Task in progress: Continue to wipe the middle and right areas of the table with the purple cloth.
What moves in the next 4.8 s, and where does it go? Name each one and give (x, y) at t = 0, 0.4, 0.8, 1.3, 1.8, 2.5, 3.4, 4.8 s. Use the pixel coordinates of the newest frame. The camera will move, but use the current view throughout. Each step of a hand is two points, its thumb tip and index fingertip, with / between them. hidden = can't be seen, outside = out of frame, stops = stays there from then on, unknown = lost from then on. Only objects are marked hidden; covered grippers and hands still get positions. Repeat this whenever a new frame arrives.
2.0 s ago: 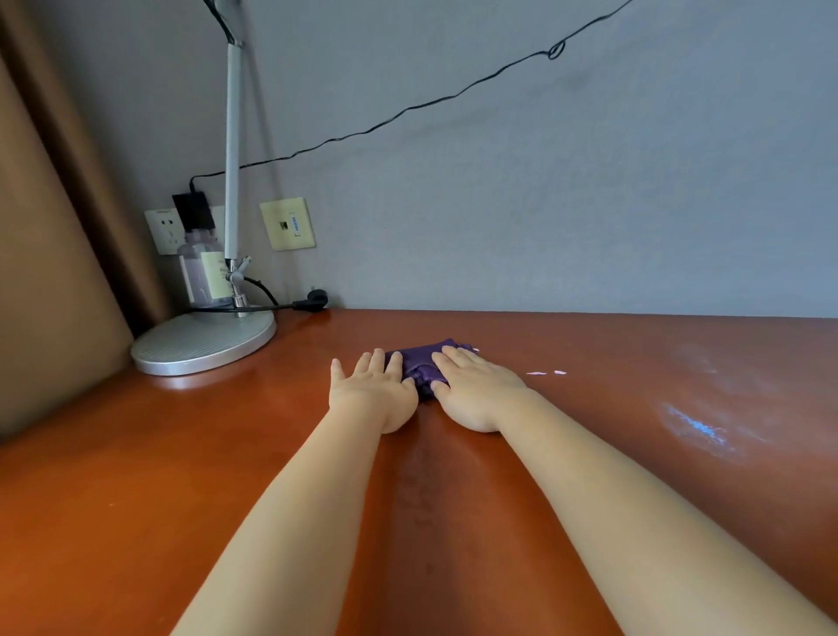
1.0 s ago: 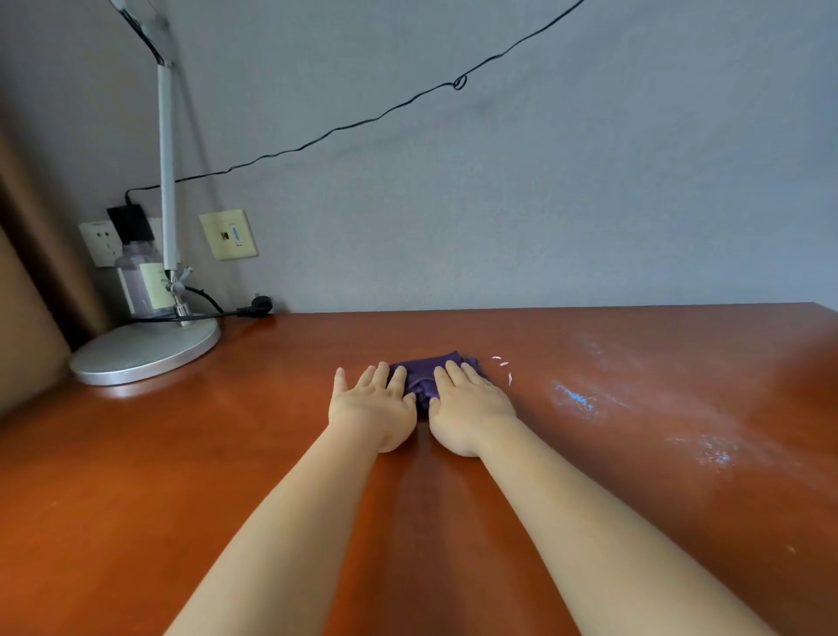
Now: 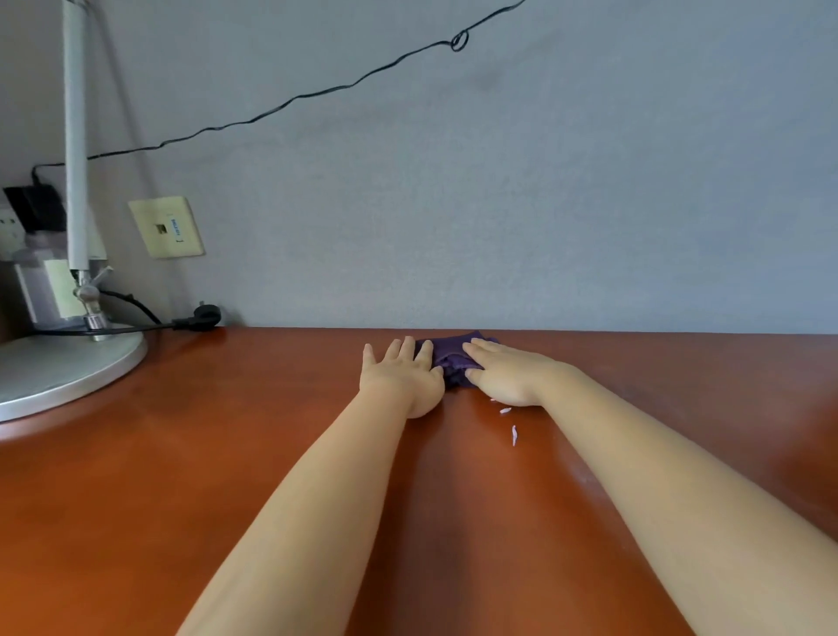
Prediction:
purple cloth: (453, 358) (484, 389) (522, 475) (544, 491) (520, 393) (574, 535) (520, 372) (525, 425)
small pink scraps: (507, 413) (510, 427) (567, 536) (621, 623) (621, 623) outside outside outside
left hand: (435, 360)/(425, 335) (462, 393)/(452, 362) (499, 486)/(478, 429) (519, 498)/(496, 437) (501, 393)/(488, 362) (549, 545)/(522, 473) (504, 371)/(494, 344) (505, 431)/(492, 390)
right hand: (469, 366)/(464, 337) (508, 398)/(496, 366) (576, 494)/(539, 439) (587, 499)/(556, 448) (542, 396)/(533, 366) (627, 577)/(592, 491) (545, 377)/(531, 349) (551, 437)/(538, 397)

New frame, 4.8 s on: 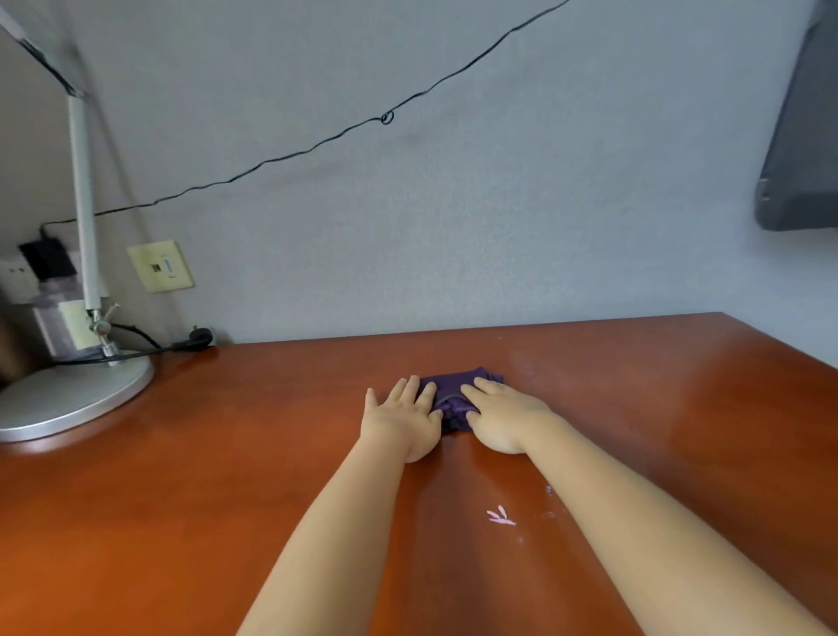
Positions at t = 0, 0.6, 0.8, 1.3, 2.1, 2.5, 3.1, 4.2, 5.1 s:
purple cloth: (453, 399) (430, 364) (427, 347) (425, 344) (465, 452) (467, 433) (470, 397) (491, 456) (499, 478)
left hand: (437, 404)/(431, 376) (416, 365)/(412, 344) (413, 346)/(411, 329) (411, 346)/(408, 328) (445, 458)/(436, 419) (450, 438)/(442, 404) (453, 401)/(446, 373) (474, 461)/(461, 420) (481, 487)/(467, 439)
right hand: (468, 404)/(463, 378) (443, 367)/(438, 346) (437, 349)/(435, 330) (435, 346)/(434, 330) (487, 466)/(476, 425) (484, 445)/(479, 407) (483, 407)/(480, 377) (508, 469)/(500, 425) (519, 491)/(510, 442)

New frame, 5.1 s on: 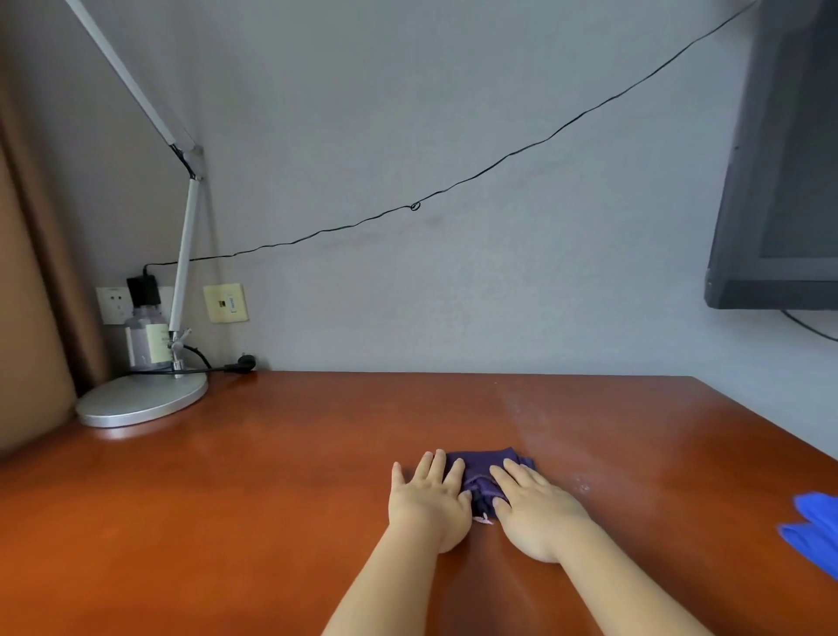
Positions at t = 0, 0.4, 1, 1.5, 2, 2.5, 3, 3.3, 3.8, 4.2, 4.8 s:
purple cloth: (481, 481) (486, 502) (476, 454) (478, 463) (487, 505) (484, 475) (484, 475) (489, 494) (482, 471) (483, 481) (487, 528)
small pink scraps: (484, 519) (487, 542) (490, 546) (490, 546) (490, 555) (482, 563) stops
left hand: (465, 485)/(458, 451) (469, 505)/(461, 467) (464, 457)/(458, 428) (464, 466)/(457, 436) (473, 511)/(463, 471) (471, 479)/(463, 448) (470, 480)/(463, 448) (473, 502)/(466, 464) (471, 476)/(464, 445) (469, 488)/(462, 454) (474, 538)/(467, 490)
right hand: (494, 489)/(492, 455) (500, 512)/(496, 472) (488, 458)/(487, 430) (491, 468)/(489, 439) (504, 514)/(501, 473) (498, 482)/(497, 450) (498, 482)/(497, 450) (507, 504)/(502, 465) (497, 477)/(494, 444) (499, 488)/(496, 453) (500, 542)/(490, 490)

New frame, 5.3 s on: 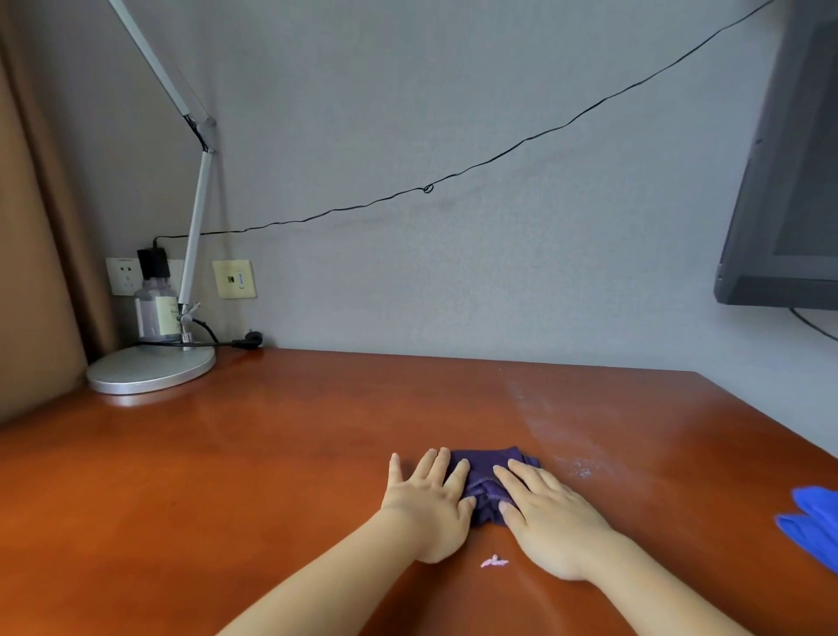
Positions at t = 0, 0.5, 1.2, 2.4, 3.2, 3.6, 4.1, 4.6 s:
purple cloth: (483, 483) (493, 533) (500, 458) (510, 466) (538, 500) (544, 478) (542, 451) (564, 499)
small pink scraps: (494, 563) (505, 609) (496, 589) stops
left hand: (471, 492)/(463, 453) (476, 545)/(466, 491) (490, 461)/(481, 429) (498, 470)/(490, 436) (522, 503)/(514, 462) (531, 480)/(522, 445) (530, 454)/(522, 425) (544, 500)/(538, 466)
right hand: (500, 492)/(494, 453) (512, 550)/(503, 494) (514, 464)/(511, 431) (523, 476)/(521, 441) (557, 517)/(554, 471) (558, 489)/(557, 452) (555, 461)/(554, 430) (593, 514)/(579, 478)

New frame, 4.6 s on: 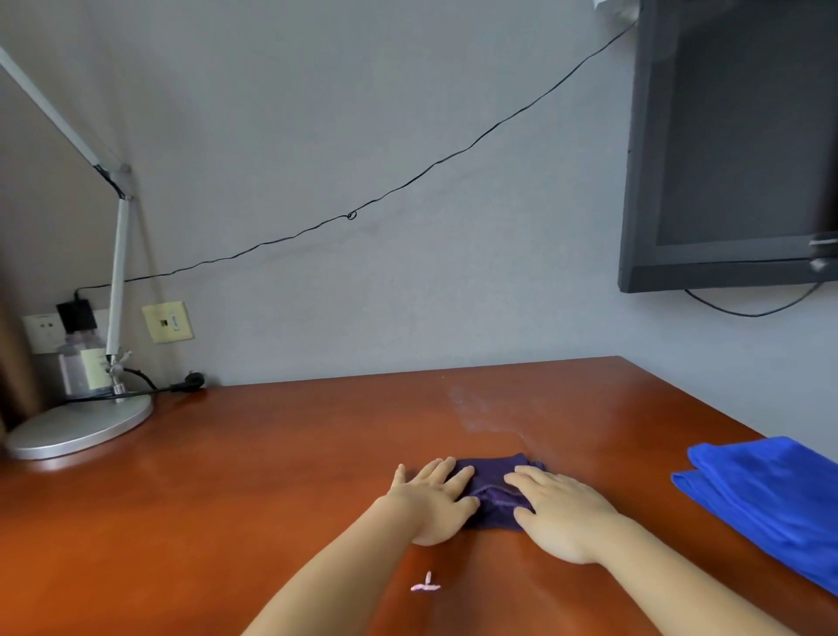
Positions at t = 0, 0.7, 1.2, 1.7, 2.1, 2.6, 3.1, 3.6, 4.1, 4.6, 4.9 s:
purple cloth: (491, 490) (474, 459) (471, 450) (473, 465) (466, 432) (464, 436) (465, 442) (457, 403) (459, 423) (455, 404) (451, 390)
left hand: (472, 495)/(469, 464) (462, 446)/(456, 420) (459, 440)/(452, 416) (461, 452)/(455, 426) (456, 421)/(451, 402) (454, 425)/(446, 405) (455, 431)/(448, 410) (448, 395)/(443, 380) (449, 413)/(441, 396) (447, 395)/(441, 380) (444, 381)/(438, 369)
right hand: (513, 499)/(503, 469) (480, 445)/(485, 424) (477, 441)/(482, 421) (480, 455)/(484, 433) (473, 421)/(476, 404) (469, 426)/(474, 408) (469, 435)/(475, 415) (461, 395)/(466, 381) (463, 415)/(469, 399) (459, 396)/(463, 382) (455, 382)/(460, 371)

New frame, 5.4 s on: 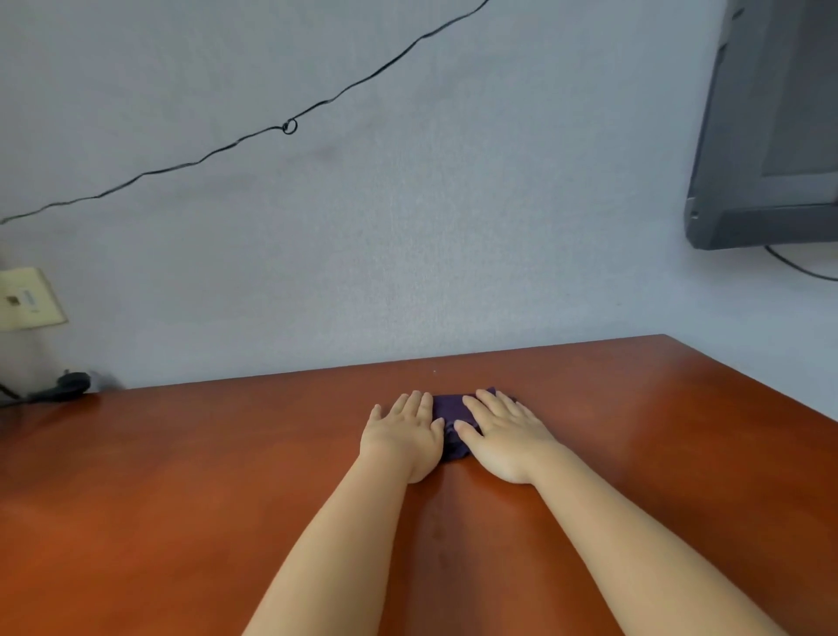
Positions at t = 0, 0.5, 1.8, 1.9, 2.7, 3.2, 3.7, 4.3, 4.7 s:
purple cloth: (450, 425) (442, 386) (440, 379) (439, 374) (459, 447) (472, 472) (472, 416) (521, 510) (524, 463)
left hand: (436, 415)/(426, 386) (429, 374)/(421, 355) (430, 370)/(421, 350) (431, 366)/(422, 347) (445, 436)/(429, 404) (460, 460)/(441, 422) (460, 405)/(443, 380) (505, 498)/(477, 449) (511, 449)/(488, 412)
right hand: (456, 418)/(463, 390) (445, 378)/(452, 359) (445, 372)/(451, 353) (445, 367)/(450, 349) (468, 439)/(472, 407) (483, 465)/(484, 426) (478, 409)/(480, 383) (534, 506)/(529, 456) (533, 454)/(530, 418)

